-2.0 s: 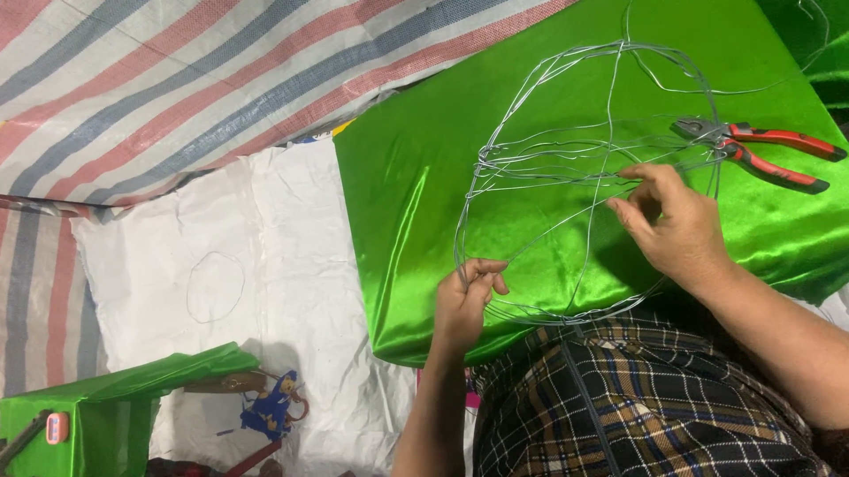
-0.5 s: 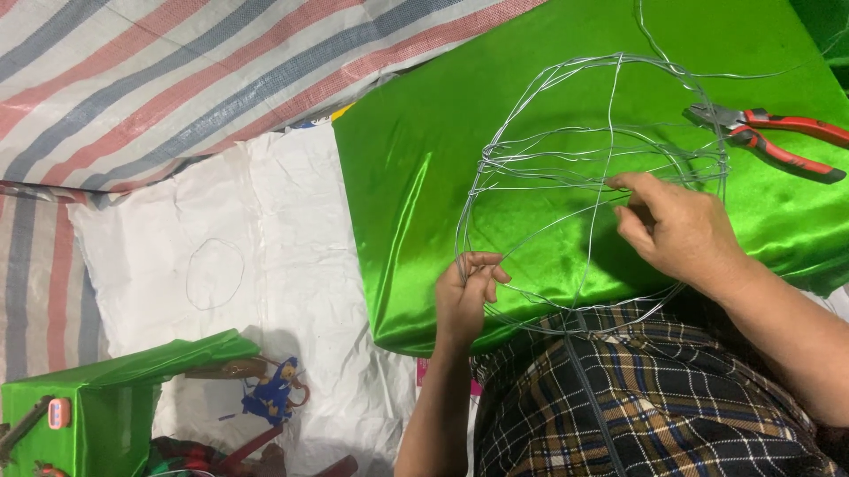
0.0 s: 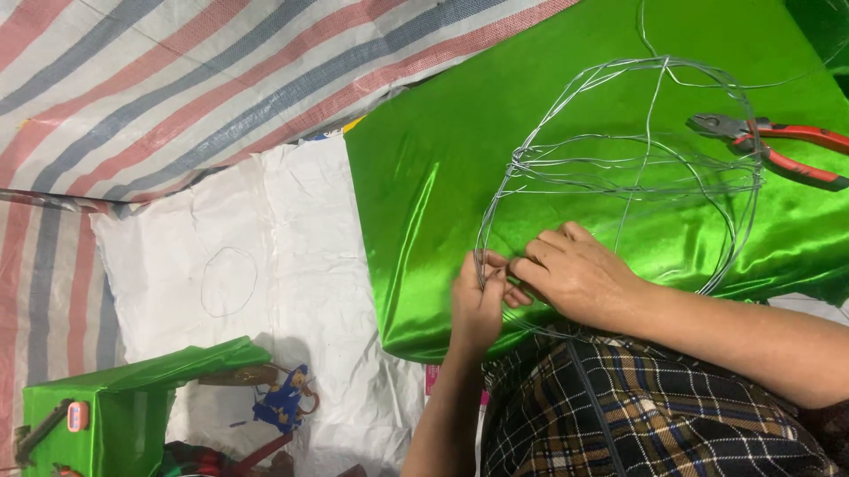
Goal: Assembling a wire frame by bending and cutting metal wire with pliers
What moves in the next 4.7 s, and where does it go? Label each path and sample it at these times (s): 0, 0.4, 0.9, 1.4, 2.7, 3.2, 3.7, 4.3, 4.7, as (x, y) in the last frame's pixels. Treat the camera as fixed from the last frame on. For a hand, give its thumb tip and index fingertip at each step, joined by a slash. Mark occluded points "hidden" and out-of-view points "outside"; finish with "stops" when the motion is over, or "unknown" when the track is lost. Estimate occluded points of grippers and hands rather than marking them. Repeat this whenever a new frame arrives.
round silver wire frame: (624, 195) (624, 196) (611, 205) (605, 232) (581, 244) (585, 242) (548, 250) (575, 201) (562, 213)
left hand: (502, 272)/(508, 263) (499, 260)/(508, 259) (519, 283)/(446, 198) (502, 273)/(482, 212) (461, 247)/(455, 216) (456, 236)/(458, 214) (396, 252)/(421, 261) (296, 264)/(311, 276) (296, 285)/(258, 290)
right hand: (527, 274)/(530, 272) (537, 251)/(548, 253) (579, 193)/(588, 177) (524, 236)/(507, 239) unknown

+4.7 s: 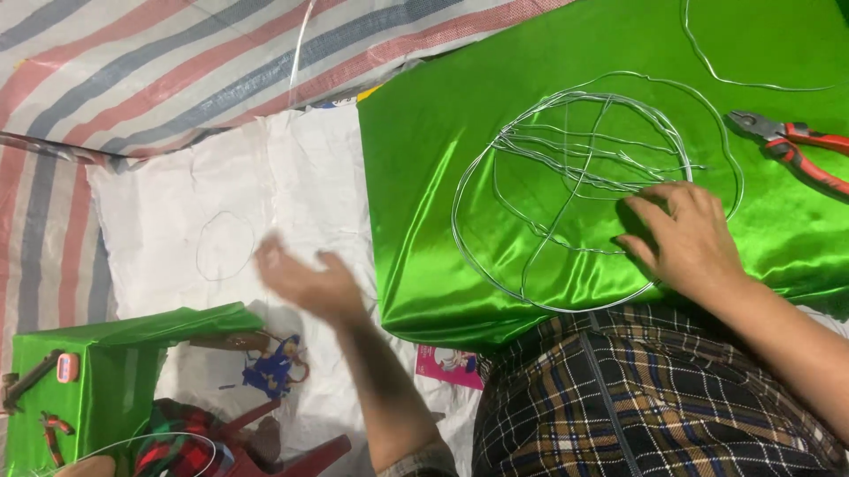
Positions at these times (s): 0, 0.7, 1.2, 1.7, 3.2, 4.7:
round silver wire frame: (578, 199) (570, 201) (618, 207) (644, 175) (611, 183) (606, 197)
left hand: (301, 249)/(262, 249) (94, 277)/(122, 265) (156, 375)/(187, 393) (239, 362)/(244, 377) (591, 225)/(596, 219) (464, 227)/(454, 228)
right hand: (619, 242)/(629, 197) (681, 218)/(663, 164) (727, 155)/(715, 132) (778, 100)/(782, 108) (759, 121)/(758, 116) (750, 181)/(750, 142)

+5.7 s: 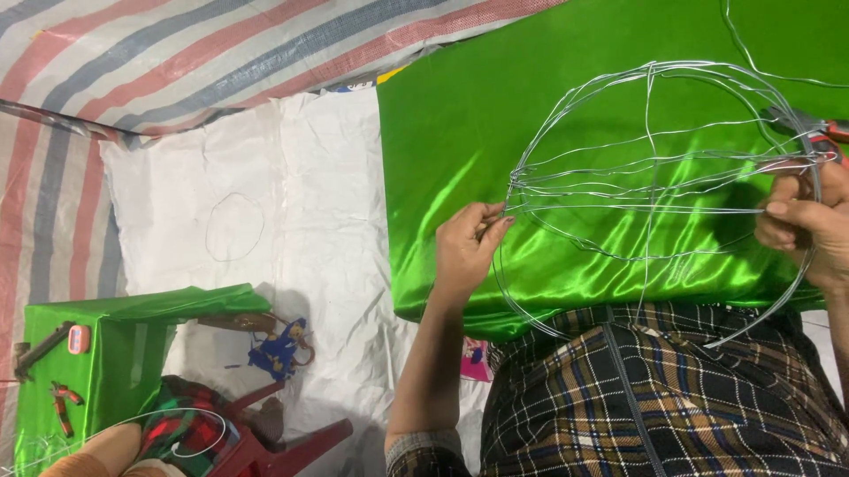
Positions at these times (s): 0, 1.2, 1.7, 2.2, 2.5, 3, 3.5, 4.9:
left hand: (509, 221)/(499, 221) (498, 222)/(490, 224) (502, 234)/(489, 240) (502, 236)/(492, 241) (498, 238)/(488, 242) (496, 241)/(487, 243) (496, 241)/(485, 245) (492, 232)/(481, 235)
right hand: (767, 204)/(779, 208) (769, 177)/(781, 179) (783, 175)/(797, 175) (780, 176)/(787, 180) (771, 170)/(774, 172) (791, 122)/(799, 119) (799, 141)/(799, 120) (767, 164)/(775, 178)

